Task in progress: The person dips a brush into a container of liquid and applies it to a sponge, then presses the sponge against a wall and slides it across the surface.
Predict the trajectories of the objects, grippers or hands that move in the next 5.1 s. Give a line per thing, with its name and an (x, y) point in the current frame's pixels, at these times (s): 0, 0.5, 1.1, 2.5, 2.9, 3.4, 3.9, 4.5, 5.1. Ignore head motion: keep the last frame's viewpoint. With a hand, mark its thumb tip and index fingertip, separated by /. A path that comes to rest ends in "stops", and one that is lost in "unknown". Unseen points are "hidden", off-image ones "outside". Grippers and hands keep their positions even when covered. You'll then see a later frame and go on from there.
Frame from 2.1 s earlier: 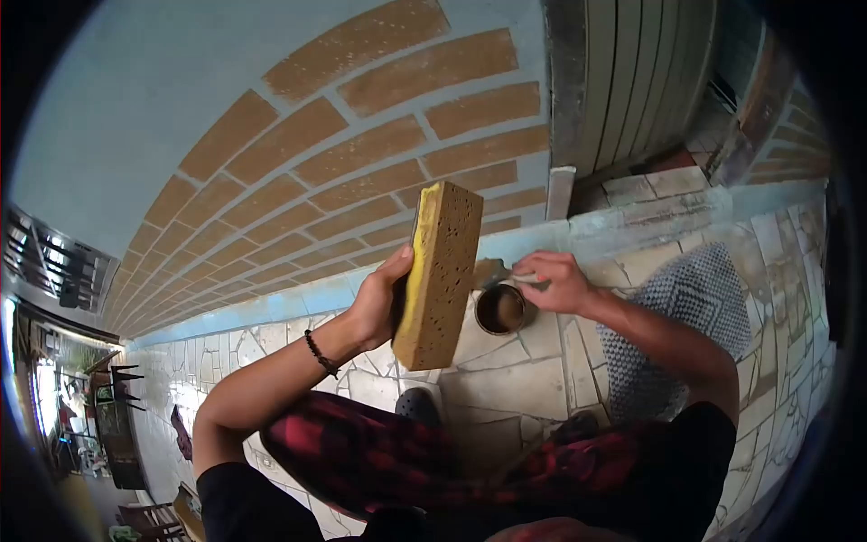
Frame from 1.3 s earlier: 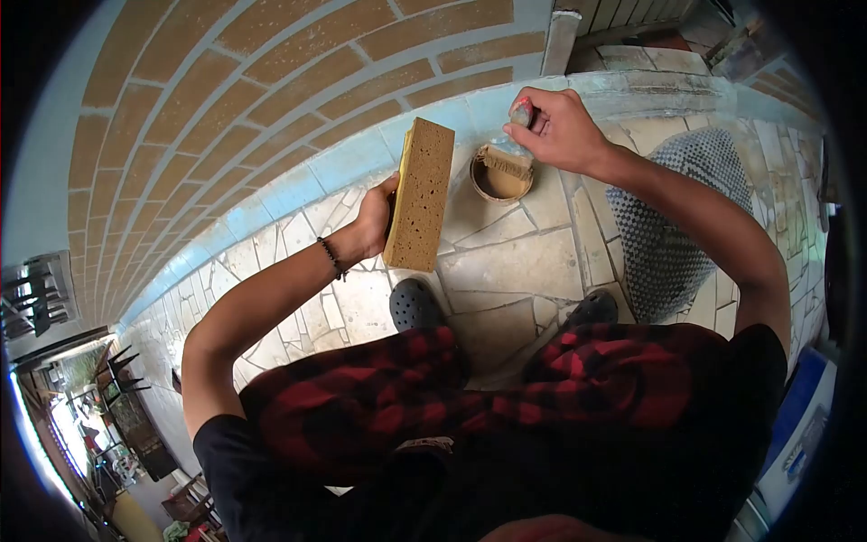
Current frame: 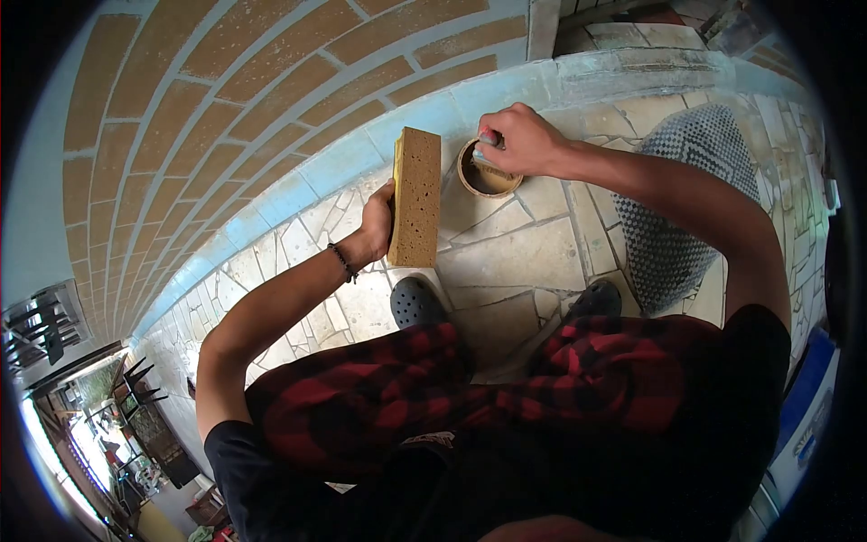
paintbrush with red-tipped handle: (485, 153) (481, 157) (489, 154) (501, 147) (498, 152) (507, 139) (518, 137) stops
right hand: (483, 147)/(492, 140) (482, 154)/(489, 146) (486, 146)/(495, 138) (499, 125)/(504, 129) (488, 133)/(506, 132) (511, 100)/(511, 104) (527, 90)/(527, 101) (522, 98)/(523, 101) (525, 97)/(535, 104)

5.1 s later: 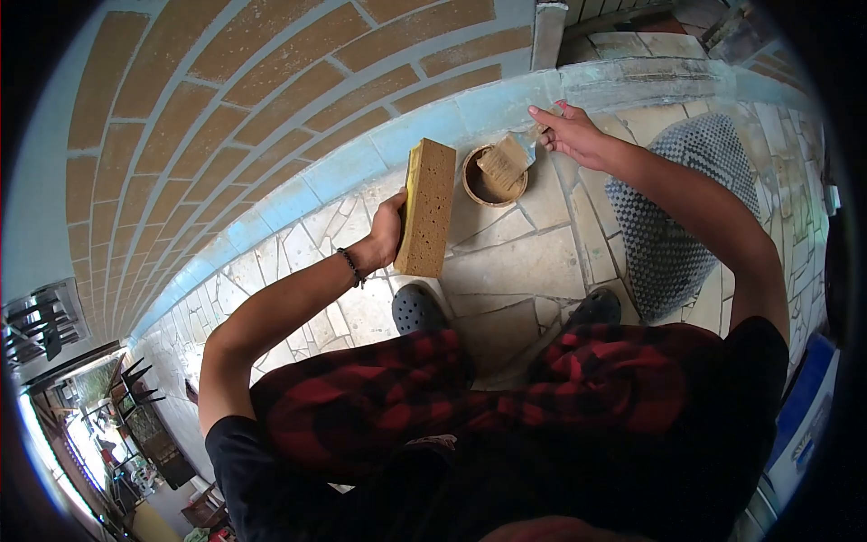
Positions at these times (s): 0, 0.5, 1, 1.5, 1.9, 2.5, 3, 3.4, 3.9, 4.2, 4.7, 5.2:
rectangular yellow sponge: (427, 207) (427, 209) (429, 208) (425, 205) (454, 171) (482, 136) (491, 146) (485, 156) (464, 137) (447, 127) (453, 114) (440, 122)
paintbrush with red-tipped handle: (524, 145) (525, 146) (527, 148) (535, 139) (541, 52) (567, 25) (578, 35) (590, 36) (613, 18) (551, 51) (500, 166) (511, 142)
left hand: (405, 189)/(436, 198) (406, 193)/(434, 199) (405, 190)/(435, 199) (406, 190)/(438, 199) (430, 150)/(469, 158) (457, 108)/(511, 117) (462, 116)/(515, 127) (457, 117)/(506, 122) (438, 122)/(488, 124) (421, 112)/(473, 111) (435, 120)/(487, 126) (419, 113)/(477, 115)
right hand: (529, 108)/(539, 114) (537, 108)/(535, 119) (537, 123)/(535, 129) (545, 114)/(542, 122) (565, 11)/(558, 19) outside (628, 6)/outside (644, 6)/outside (678, 12)/outside (622, 40)/outside (594, 189)/(596, 202) (586, 153)/(592, 152)

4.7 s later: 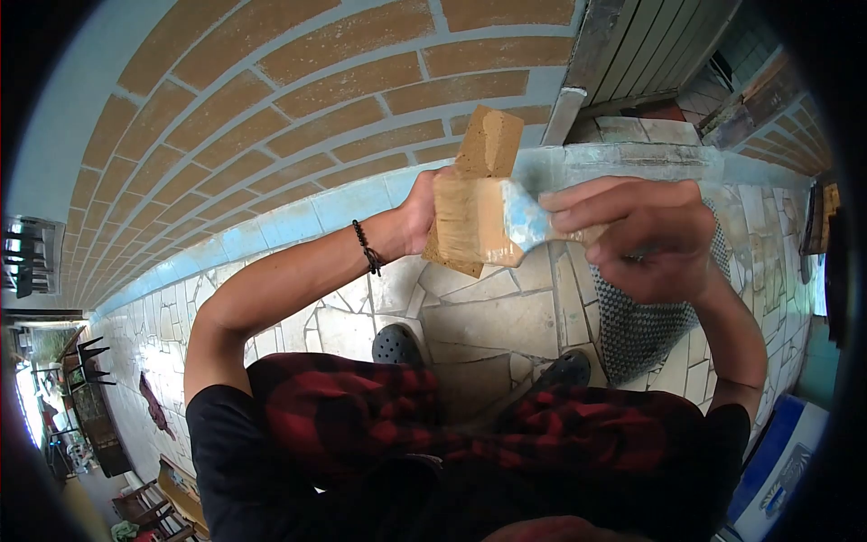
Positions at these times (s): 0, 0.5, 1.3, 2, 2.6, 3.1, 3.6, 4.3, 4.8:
rectangular yellow sponge: (477, 173) (465, 178) (471, 190) (486, 223) (481, 216) (485, 233) (487, 220) (474, 198) (469, 197)
paintbrush with red-tipped handle: (531, 220) (536, 204) (541, 195) (574, 137) (539, 229) (561, 170) (602, 120) (544, 205) (545, 204)
left hand: (462, 175)/(502, 189) (450, 166)/(496, 178) (456, 173)/(500, 187) (479, 191)/(507, 198) (472, 189)/(501, 201) (477, 201)/(505, 210) (478, 188)/(504, 192) (459, 169)/(494, 187) (449, 165)/(486, 184)
right hand: (595, 245)/(598, 251) (589, 220)/(596, 218) (594, 204)/(594, 199) (603, 117)/(605, 94) (557, 223)/(559, 202) (575, 192)/(577, 182) (626, 124)/(631, 103) (565, 223)/(569, 212) (572, 224)/(578, 201)

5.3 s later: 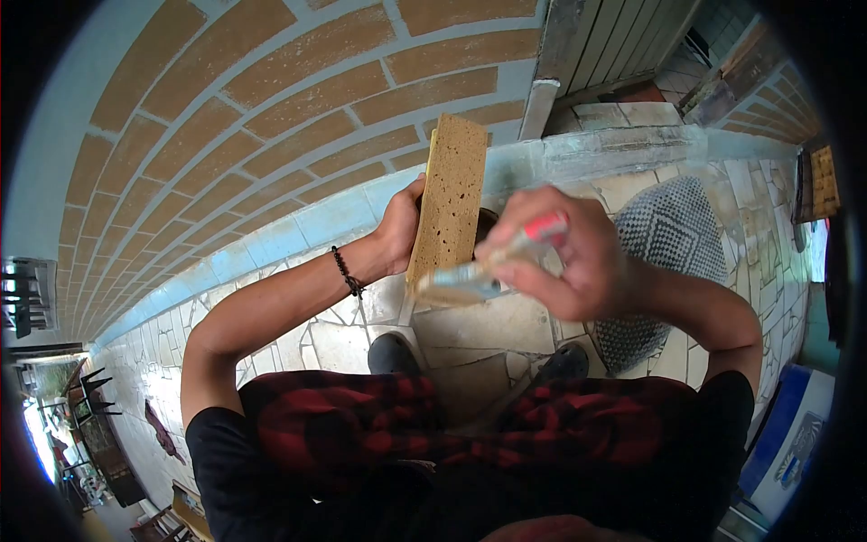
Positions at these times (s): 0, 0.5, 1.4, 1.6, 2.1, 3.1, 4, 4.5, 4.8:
rectangular yellow sponge: (448, 205) (451, 210) (451, 209) (450, 213) (451, 213) (448, 211) (450, 213) (463, 235) (456, 221)
paintbrush with red-tipped handle: (480, 268) (490, 194) (478, 251) (483, 273) (501, 202) (484, 231) (477, 272) (548, 122) (497, 256)
left hand: (433, 179)/(472, 187) (433, 180)/(474, 196) (431, 183)/(471, 194) (434, 190)/(474, 200) (436, 188)/(472, 196) (431, 184)/(472, 201) (437, 191)/(473, 203) (452, 204)/(483, 211) (446, 195)/(481, 201)
right hand: (499, 270)/(496, 239) (514, 215)/(509, 208) (505, 266)/(499, 257) (500, 263)/(496, 235) (523, 223)/(522, 207) (507, 258)/(506, 248) (504, 273)/(501, 249) (562, 125)/(572, 107) (518, 246)/(520, 218)

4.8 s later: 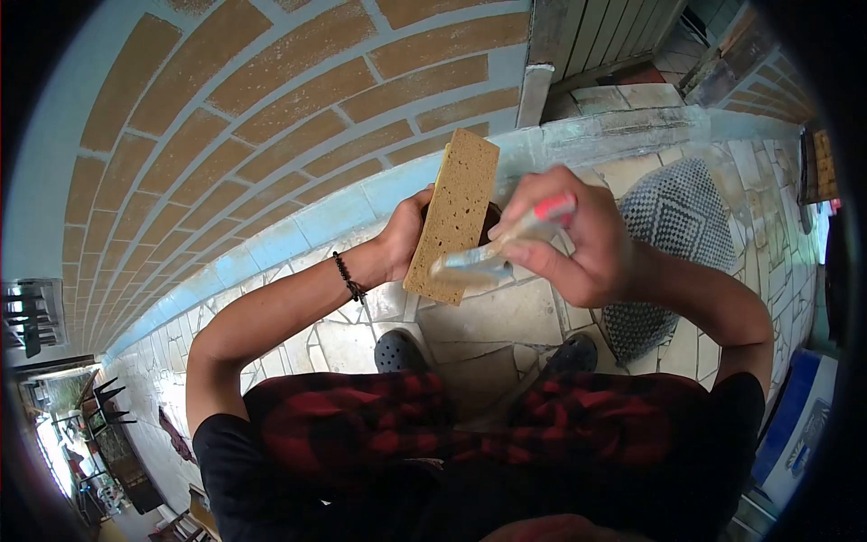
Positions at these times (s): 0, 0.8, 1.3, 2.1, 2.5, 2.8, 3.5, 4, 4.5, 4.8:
rectangular yellow sponge: (452, 215) (438, 214) (412, 207) (419, 203) (417, 203) (417, 204) (421, 206) (435, 212) (461, 213) (456, 218)
paintbrush with red-tipped handle: (488, 253) (521, 159) (493, 204) (477, 216) (488, 206) (499, 200) (513, 208) (521, 165) (479, 240) (476, 258)
left hand: (440, 189)/(478, 194) (425, 191)/(460, 205) (391, 189)/(430, 197) (399, 186)/(435, 194) (398, 187)/(434, 194) (398, 187)/(434, 197) (401, 187)/(437, 200) (418, 189)/(454, 203) (455, 206)/(496, 216) (450, 207)/(492, 220)
right hand: (511, 243)/(511, 212) (547, 126)/(547, 112) (494, 188)/(499, 176) (475, 222)/(475, 209) (487, 189)/(489, 178) (506, 172)/(507, 169) (538, 180)/(535, 185) (557, 124)/(548, 128) (494, 193)/(489, 181) (498, 203)/(494, 188)

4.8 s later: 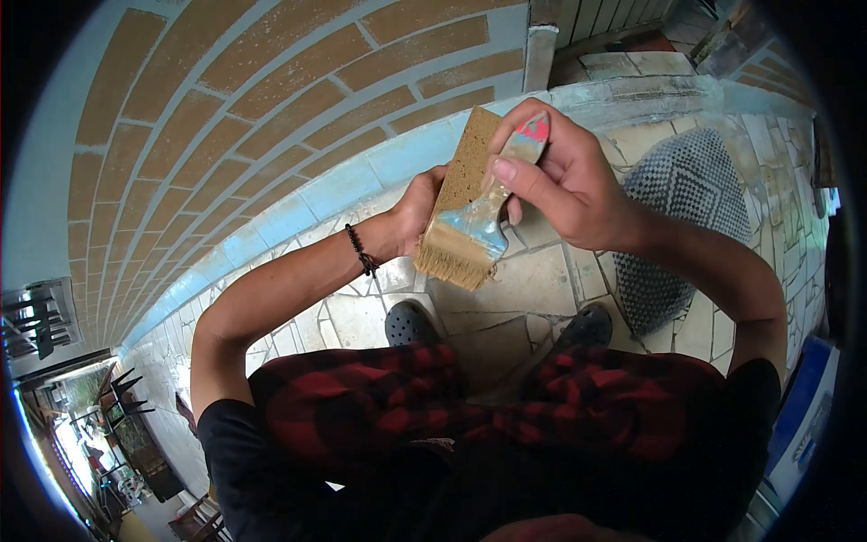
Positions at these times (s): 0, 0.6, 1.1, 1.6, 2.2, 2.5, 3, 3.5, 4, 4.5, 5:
rectangular yellow sponge: (462, 182) (466, 189) (463, 192) (463, 198) (458, 189) (461, 200) (453, 195) (445, 186) (447, 182) (440, 180) (437, 174)
paintbrush with red-tipped handle: (480, 217) (498, 166) (492, 163) (517, 101) (478, 200) (523, 93) (502, 140) (494, 139) (473, 203) (503, 96) (462, 237)
left hand: (455, 171)/(500, 182) (451, 166)/(491, 185) (451, 168)/(491, 182) (448, 175)/(483, 185) (445, 175)/(485, 182) (444, 171)/(476, 174) (441, 167)/(475, 181) (429, 160)/(466, 174) (425, 153)/(464, 162) (419, 149)/(461, 167) (418, 152)/(460, 163)
right hand: (501, 157)/(496, 143) (520, 122)/(520, 105) (507, 126)/(504, 110) (531, 83)/(534, 63) (490, 184)/(490, 161) (541, 75)/(545, 57) (531, 148)/(533, 117) (519, 157)/(519, 127) (502, 204)/(501, 172) (527, 93)/(532, 69) (489, 249)/(493, 228)

